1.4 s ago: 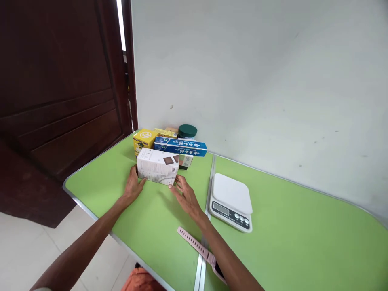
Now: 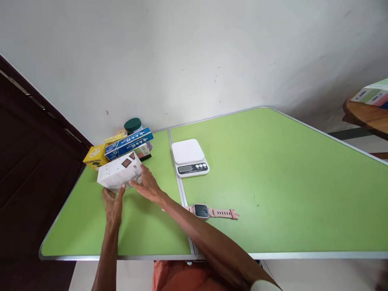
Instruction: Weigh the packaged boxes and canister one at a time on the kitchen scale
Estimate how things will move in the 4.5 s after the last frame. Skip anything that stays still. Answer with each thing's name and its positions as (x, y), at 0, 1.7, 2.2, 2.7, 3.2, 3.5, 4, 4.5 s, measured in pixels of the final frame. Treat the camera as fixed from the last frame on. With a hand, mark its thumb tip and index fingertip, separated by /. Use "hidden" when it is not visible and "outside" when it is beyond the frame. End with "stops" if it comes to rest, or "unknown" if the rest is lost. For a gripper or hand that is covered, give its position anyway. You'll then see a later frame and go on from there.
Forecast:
white carton with brown picture: (119, 171) (190, 142) (204, 128) (229, 113) stops
left hand: (123, 183)/(113, 182) (168, 158)/(161, 153) (201, 132)/(185, 124) (232, 123)/(211, 111) (229, 129)/(206, 118) (188, 151)/(173, 137) (123, 161)/(109, 160) (129, 162)/(112, 157)
right hand: (128, 184)/(138, 164) (220, 147)/(212, 144) (228, 128)/(219, 124) (239, 113)/(242, 112) unknown

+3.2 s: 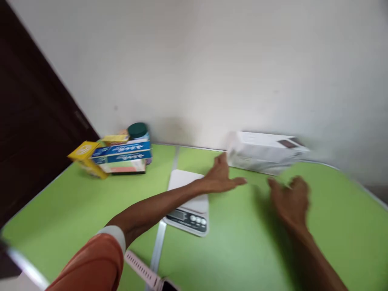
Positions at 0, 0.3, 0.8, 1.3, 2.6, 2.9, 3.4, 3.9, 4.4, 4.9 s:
blue toothpaste box: (122, 152) (122, 152) (122, 156) (122, 158) (181, 191) (182, 190) (231, 190) (271, 184) (265, 178) (265, 178)
left hand: (254, 184)/(226, 151) (182, 194)/(171, 164) (105, 171)/(93, 162) (107, 176)/(95, 161) (141, 193)/(144, 180) (145, 199)/(142, 178) (196, 215)/(186, 174) (262, 199)/(228, 171) (271, 200)/(227, 166) (137, 178)/(122, 161)

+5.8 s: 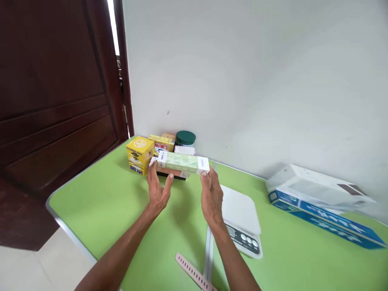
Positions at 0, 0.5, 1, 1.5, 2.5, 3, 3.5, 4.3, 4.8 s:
light green and white toothpaste box: (183, 162) (239, 208) (238, 207) (244, 206) (330, 203) (323, 209) stops
pink and white toothpaste box: (173, 172) (173, 172) (173, 172) (173, 172) (173, 172) (173, 172) (173, 172) (220, 187) (237, 207)
left hand: (170, 175)/(157, 162) (219, 225)/(210, 198) (214, 217)/(201, 193) (229, 222)/(215, 192) (318, 218)/(299, 189) (257, 218)/(246, 194) (161, 175)/(149, 163) (198, 204)/(188, 182) (209, 206)/(197, 187)
right hand: (205, 173)/(204, 163) (281, 234)/(271, 216) (291, 242)/(271, 222) (297, 242)/(278, 220) outside/(373, 217) (344, 234)/(346, 221) (187, 173)/(193, 168) (248, 194)/(250, 186) (287, 231)/(275, 220)

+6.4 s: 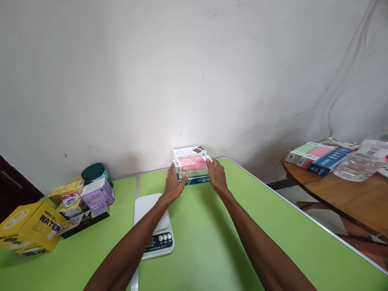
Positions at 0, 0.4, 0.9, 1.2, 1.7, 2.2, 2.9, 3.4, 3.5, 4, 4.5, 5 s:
black and white R&O box: (84, 221) (84, 221) (84, 221) (83, 226) (88, 221) (146, 215) (148, 211) (150, 211) (150, 211) (149, 213) (188, 174) (192, 158)
left hand: (189, 175)/(174, 162) (168, 194)/(157, 179) (98, 233)/(91, 224) (77, 231)/(62, 228) (80, 238)/(64, 228) (129, 235)/(119, 216) (125, 232)/(117, 215) (127, 231)/(121, 214) (127, 231)/(121, 213) (130, 238)/(124, 217) (179, 193)/(165, 174) (187, 168)/(174, 156)
right hand: (207, 158)/(210, 157) (205, 181)/(214, 172) (107, 233)/(118, 213) (89, 218)/(106, 207) (97, 219)/(115, 200) (170, 212)/(173, 202) (180, 211)/(177, 203) (181, 211)/(176, 204) (181, 211)/(175, 205) (172, 216)/(167, 205) (211, 174)/(206, 167) (204, 154)/(206, 153)

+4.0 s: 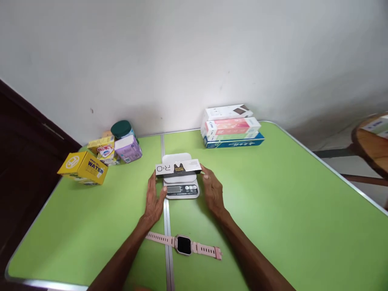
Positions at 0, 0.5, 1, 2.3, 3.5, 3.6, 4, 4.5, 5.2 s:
black and white R&O box: (178, 169) (224, 137) (229, 118) stops
purple and white pack: (129, 149) (129, 149) (129, 149) (128, 151) (178, 163) (178, 163) (178, 163) (204, 158) (259, 143)
left hand: (164, 186)/(155, 170) (215, 155)/(198, 135) (226, 129)/(208, 115) (132, 158)/(117, 153) (148, 173)/(149, 166) (148, 173)/(149, 166) (156, 175)/(150, 163) (212, 174)/(202, 155) (277, 169)/(243, 141)
right hand: (205, 174)/(197, 164) (264, 137)/(253, 129) (254, 112)/(252, 111) unknown

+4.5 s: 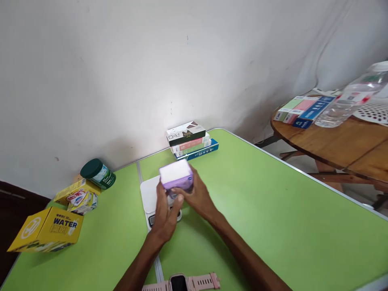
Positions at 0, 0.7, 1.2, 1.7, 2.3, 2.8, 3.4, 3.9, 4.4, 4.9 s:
purple and white pack: (176, 177) (218, 150) (216, 152) stops
yellow WATER box: (47, 230) (47, 230) (47, 230) (48, 235) (58, 246) (106, 212) (144, 185) (144, 185) (144, 185) (155, 176)
left hand: (179, 194)/(169, 176) (231, 171)/(203, 153) (141, 231)/(139, 215) (78, 234)/(35, 249) (85, 250)/(59, 263) (132, 227)/(103, 225) (158, 201)/(139, 195) (125, 211)/(122, 205) (130, 211)/(121, 198) (166, 202)/(155, 183)
right hand: (173, 188)/(185, 162) (214, 159)/(218, 155) (164, 207)/(166, 187) (68, 240)/(82, 218) (70, 266)/(85, 227) (121, 239)/(127, 201) (153, 203)/(156, 180) (177, 188)/(177, 182) (169, 194)/(167, 181) (163, 192)/(168, 166)

